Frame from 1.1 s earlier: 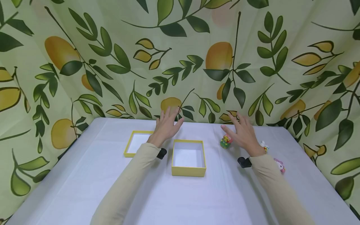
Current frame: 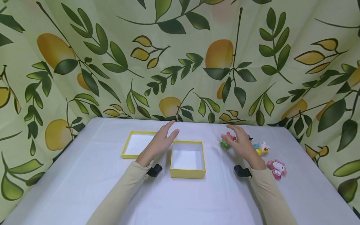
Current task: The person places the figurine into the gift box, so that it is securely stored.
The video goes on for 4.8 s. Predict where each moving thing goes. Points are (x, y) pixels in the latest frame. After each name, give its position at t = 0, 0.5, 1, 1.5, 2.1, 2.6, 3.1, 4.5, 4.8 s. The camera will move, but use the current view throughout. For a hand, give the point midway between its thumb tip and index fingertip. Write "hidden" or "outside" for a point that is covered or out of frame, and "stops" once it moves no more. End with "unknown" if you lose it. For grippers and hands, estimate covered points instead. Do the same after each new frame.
yellow and green figurine with pink hood: (226, 141) (226, 141) (228, 141) (228, 140) (227, 140) (227, 140) (224, 138) (209, 139) (207, 138)
left hand: (178, 125) (177, 134) (178, 141) (178, 144) (176, 147) stops
right hand: (227, 131) (227, 134) (226, 137) (228, 137) (228, 137) (228, 139) (223, 137) (207, 140) (206, 139)

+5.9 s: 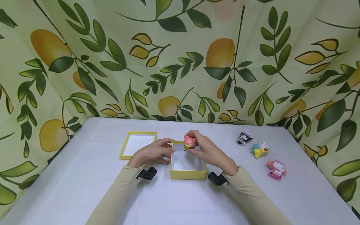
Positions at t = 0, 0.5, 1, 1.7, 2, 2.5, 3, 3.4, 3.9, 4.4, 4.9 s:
yellow and green figurine with pink hood: (190, 143) (185, 146) (184, 150) (184, 151) (184, 151) (185, 151) (183, 158) (181, 161) (179, 163) stops
right hand: (187, 144) (183, 149) (182, 152) (182, 154) (182, 155) (183, 155) (181, 162) (180, 164) (179, 166) stops

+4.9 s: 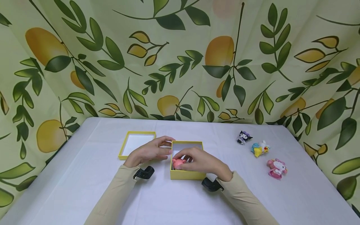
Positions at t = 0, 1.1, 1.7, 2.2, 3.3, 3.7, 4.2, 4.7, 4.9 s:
right hand: (176, 167) (176, 167) (176, 167) (175, 167) (176, 164) (179, 156) (192, 147) (213, 148) (221, 149)

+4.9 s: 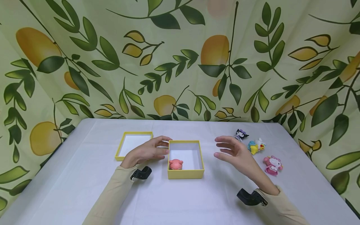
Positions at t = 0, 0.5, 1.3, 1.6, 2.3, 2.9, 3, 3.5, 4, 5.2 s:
pink and white bunny figurine: (273, 165) (273, 165) (273, 165) (273, 165) (273, 165) (273, 165) (273, 165) (271, 165) (269, 165) (262, 162)
right hand: (218, 147) (236, 149) (260, 150) (267, 151) (272, 153) (273, 159) (273, 160) (274, 160) (272, 162) (265, 161)

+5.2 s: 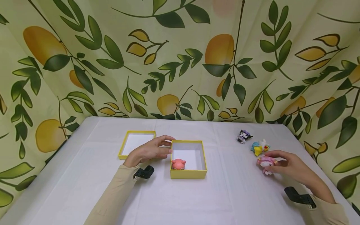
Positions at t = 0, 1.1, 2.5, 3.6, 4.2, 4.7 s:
pink and white bunny figurine: (267, 164) (251, 161) (229, 157) (206, 148) (198, 154) (197, 159)
right hand: (269, 162) (254, 159) (230, 157) (207, 148) (199, 155) (196, 161)

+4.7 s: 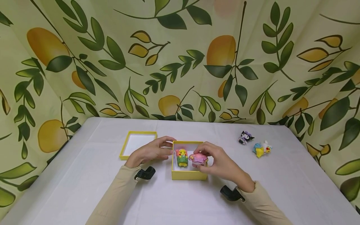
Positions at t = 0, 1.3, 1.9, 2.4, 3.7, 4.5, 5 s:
right hand: (197, 162) (195, 167) (198, 167) (198, 168) (196, 162) (186, 152) (182, 153)

